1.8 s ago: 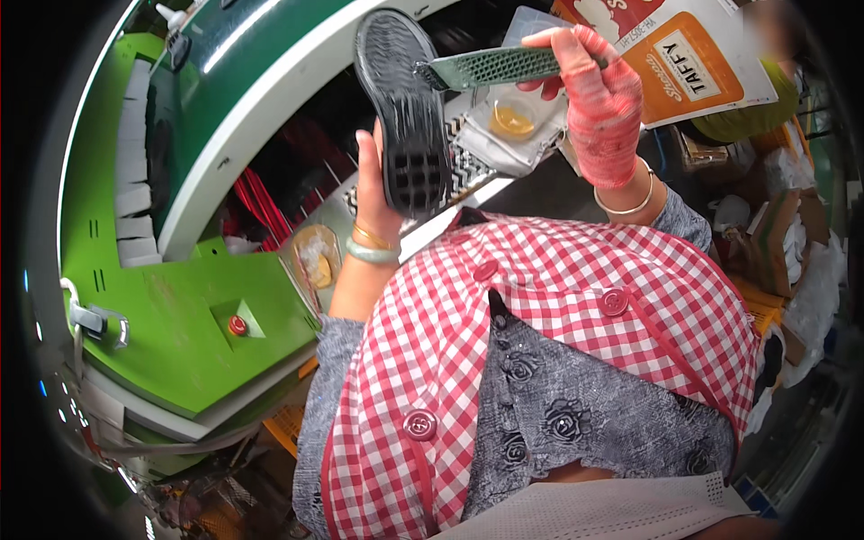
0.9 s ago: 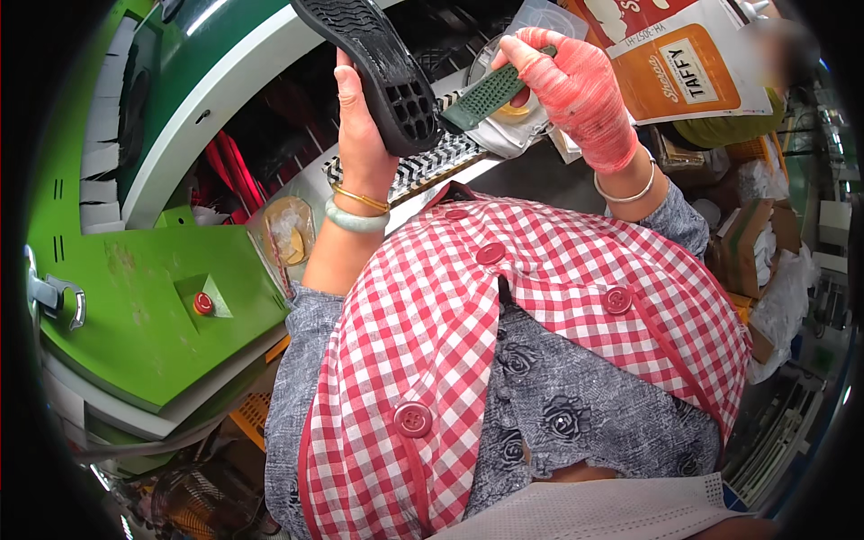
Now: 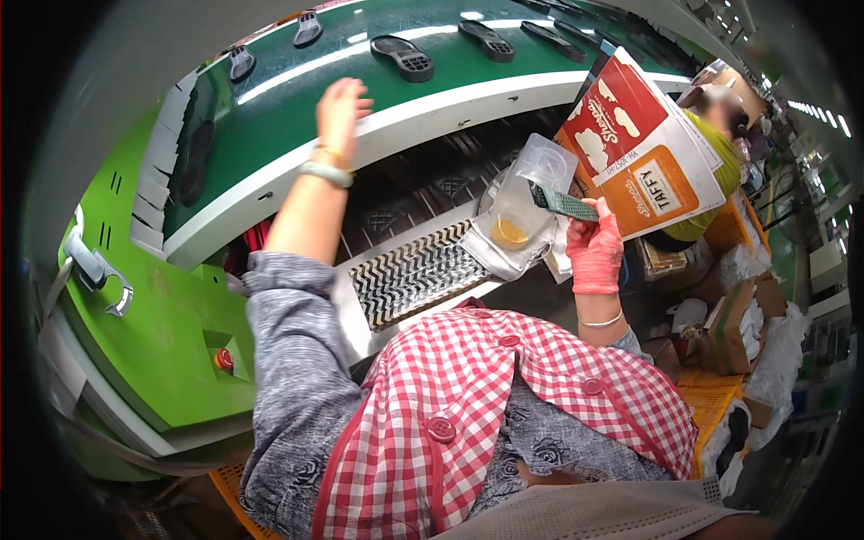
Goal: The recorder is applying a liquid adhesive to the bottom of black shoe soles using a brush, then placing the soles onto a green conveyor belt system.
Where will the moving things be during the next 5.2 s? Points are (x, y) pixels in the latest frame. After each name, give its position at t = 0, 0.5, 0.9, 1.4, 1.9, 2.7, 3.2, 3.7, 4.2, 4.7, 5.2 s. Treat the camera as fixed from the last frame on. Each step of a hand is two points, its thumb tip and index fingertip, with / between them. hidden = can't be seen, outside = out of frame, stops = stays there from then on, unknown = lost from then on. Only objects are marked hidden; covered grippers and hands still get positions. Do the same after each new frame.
green-handled glue brush: (564, 204) (538, 226) (543, 227) (537, 219) (524, 226) (490, 236) (485, 243) (474, 270) (465, 290) (444, 291) (463, 295)
black shoe sole: (197, 159) (204, 138) (344, 165) (443, 262) (443, 276) (447, 267) (467, 263) (456, 253) (452, 270) (461, 310) (471, 312)
left hand: (350, 79)/(350, 79) (212, 159)/(193, 172) (318, 210)/(329, 170) (417, 269)/(436, 255) (420, 277)/(432, 259) (391, 263)/(433, 252) (397, 257)/(451, 248) (392, 243)/(438, 227) (395, 247)/(443, 240) (413, 247)/(457, 253) (428, 253)/(463, 279)
right hand: (610, 201)/(589, 202) (585, 230)/(563, 227) (558, 221)/(556, 221) (550, 217)/(548, 217) (540, 222)/(537, 219) (529, 220)/(515, 224) (515, 225)/(502, 228) (498, 251)/(485, 257) (485, 265)/(474, 270) (442, 259)/(444, 275) (464, 261)/(456, 268)

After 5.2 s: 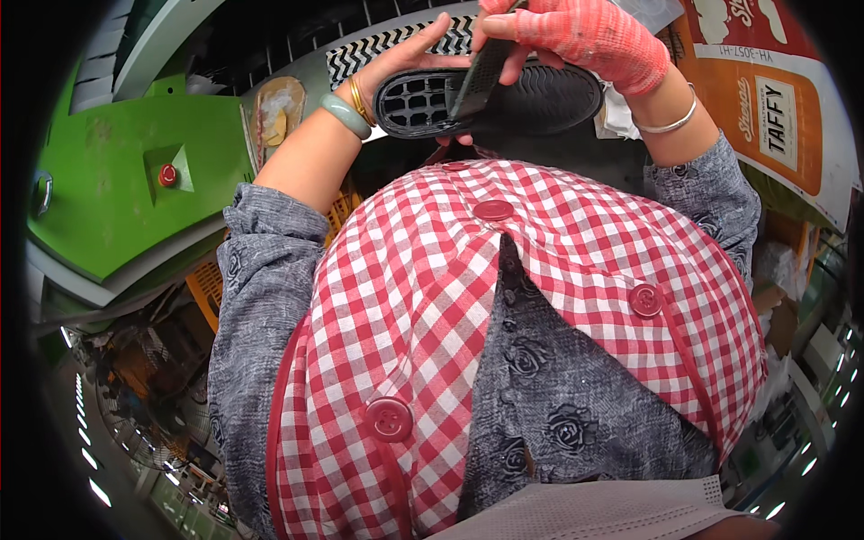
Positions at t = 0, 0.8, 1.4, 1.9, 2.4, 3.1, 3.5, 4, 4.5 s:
green-handled glue brush: (482, 74) (598, 46) (593, 60) (516, 1) outside outside (501, 4) (458, 44) outside
black shoe sole: (489, 103) (446, 5) (436, 52) (440, 17) (439, 5) (444, 23) (440, 24) (445, 36) (495, 61)
left hand: (441, 19)/(490, 74) (481, 50)/(474, 7) (465, 68)/(464, 31) (505, 21)/outside (521, 19)/outside outside (512, 32)/outside (477, 19)/(484, 4) (551, 130)/(560, 82)
right hand: (493, 18)/(479, 33) (622, 45)/(614, 44) (627, 65)/(612, 63) (606, 5)/outside outside outside outside outside/(495, 19) outside

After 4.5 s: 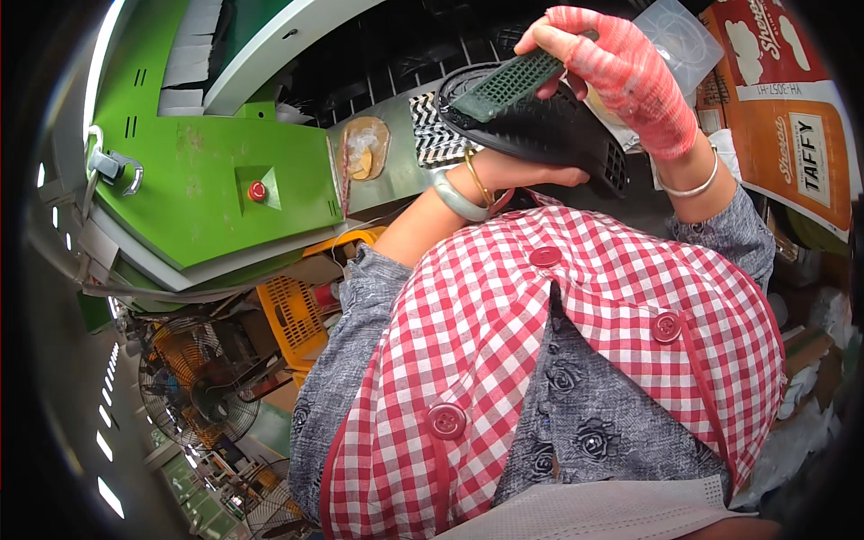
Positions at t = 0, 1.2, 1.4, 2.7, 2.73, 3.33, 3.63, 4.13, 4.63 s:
green-handled glue brush: (512, 82) (599, 78) (579, 79) (588, 37) (584, 50) (592, 50) (585, 61) (599, 49) (607, 21)
black shoe sole: (537, 127) (517, 88) (504, 83) (534, 101) (535, 101) (504, 50) (497, 41) (511, 43) (523, 32)
left hand: (585, 185)/(591, 142) (512, 102)/(536, 87) (469, 89)/(528, 91) (457, 95)/(541, 117) (459, 94)/(541, 118) (467, 49)/(522, 48) (456, 36)/(512, 30) (469, 41)/(525, 38) (482, 34)/(543, 39)
right hand: (547, 33)/(533, 53) (626, 68)/(619, 69) (618, 82)/(612, 70) (620, 66)/(618, 51) (606, 81)/(607, 63) (629, 27)/(618, 29) (609, 29)/(603, 35) (658, 18)/(633, 32) (669, 26)/(640, 26)

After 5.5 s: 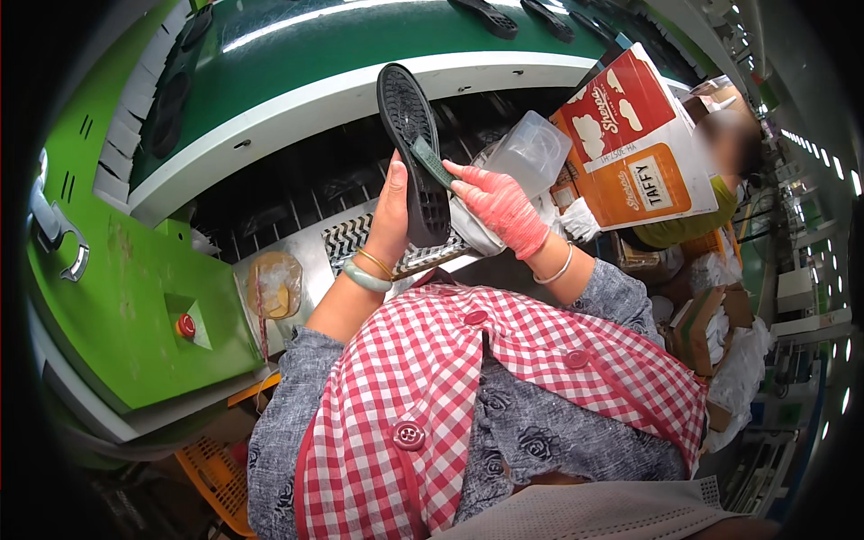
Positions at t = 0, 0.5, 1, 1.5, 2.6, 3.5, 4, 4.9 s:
green-handled glue brush: (435, 165) (501, 130) (528, 153) (507, 163) (511, 199) (485, 207) stops
black shoe sole: (416, 151) (399, 124) (406, 13) (406, 13) hidden hidden hidden hidden
black shoe sole: (170, 113) (170, 113) (170, 113) (166, 110) (399, 219) (396, 239) (394, 247) (398, 256)
left hand: (395, 162)/(420, 144) (355, 112)/(410, 107) (311, 34)/(298, 29) (180, 95)/(159, 118) (371, 221)/(401, 220) (375, 241)/(401, 242) (377, 252)/(394, 243) (380, 258)/(397, 249)
right hand: (455, 187)/(446, 168) (532, 158)/(511, 138) (549, 180)/(532, 160) (527, 174)/(492, 175) (522, 207)/(522, 203) (500, 197)/(503, 194) (491, 194)/(494, 191) (481, 203)/(484, 201)

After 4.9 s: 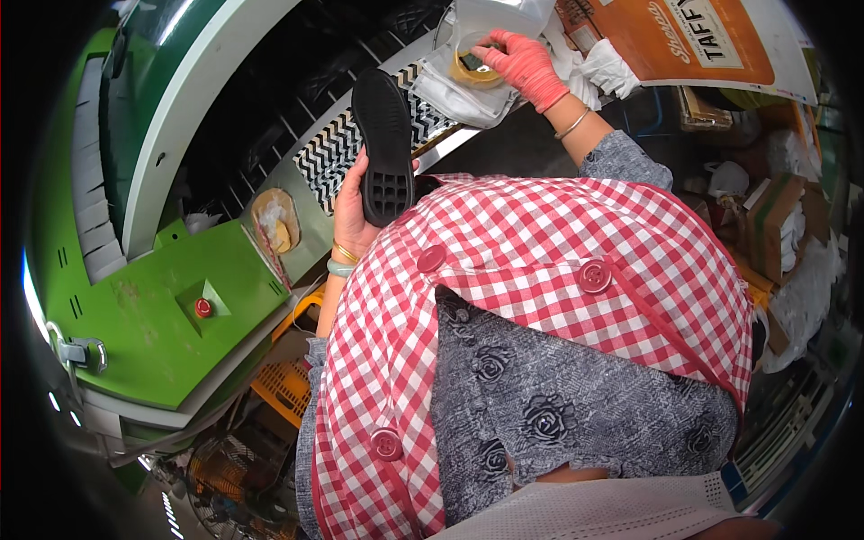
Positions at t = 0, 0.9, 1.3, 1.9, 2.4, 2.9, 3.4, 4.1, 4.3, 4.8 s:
green-handled glue brush: (478, 57) (501, 46) (472, 49) (481, 49) (494, 45) (493, 27) (487, 35) (477, 51) (475, 55) (457, 72)
black shoe sole: (386, 147) (389, 150) (394, 156) (396, 163) (397, 165) (395, 164) (395, 145) (398, 153) (395, 155) (383, 157)
left hand: (367, 157)/(386, 137) (371, 162)/(391, 144) (377, 167)/(399, 150) (379, 173)/(399, 155) (379, 175)/(403, 158) (377, 174)/(402, 159) (375, 150)/(408, 141) (381, 157)/(399, 135) (378, 160)/(394, 138) (347, 169)/(378, 143)
right hand: (478, 53)/(483, 48) (511, 38)/(515, 32) (484, 34)/(490, 32) (485, 35)/(490, 33) (513, 42)/(511, 29) (517, 18)/(516, 13) (510, 19)/(507, 18) (490, 46)/(489, 40) (489, 47)/(489, 38) (497, 48)/(486, 52)

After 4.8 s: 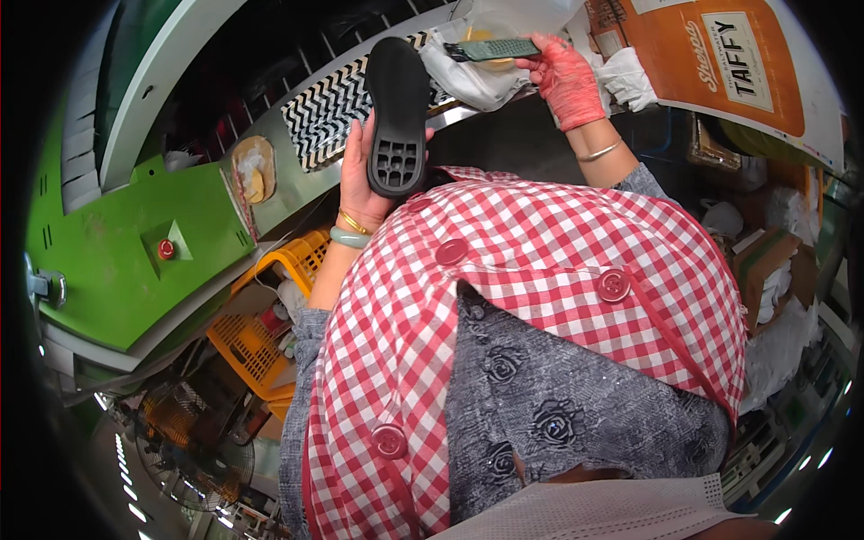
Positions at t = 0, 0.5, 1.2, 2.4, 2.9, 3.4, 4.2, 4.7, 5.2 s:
green-handled glue brush: (494, 50) (448, 48) (438, 90) (416, 113) (417, 124) (480, 100) (510, 38) (507, 54) (400, 58)
black shoe sole: (398, 116) (399, 93) (402, 58) (456, 124) (468, 125) (456, 124) (360, 98) (370, 125) (354, 95)
right hand: (542, 37)/(529, 38) (490, 23)/(473, 26) (470, 63)/(457, 68) (410, 60)/(413, 86) (412, 79)/(414, 96) (486, 58)/(483, 76) (525, 31)/(524, 29) (547, 46)/(529, 49) (470, 17)/(434, 27)

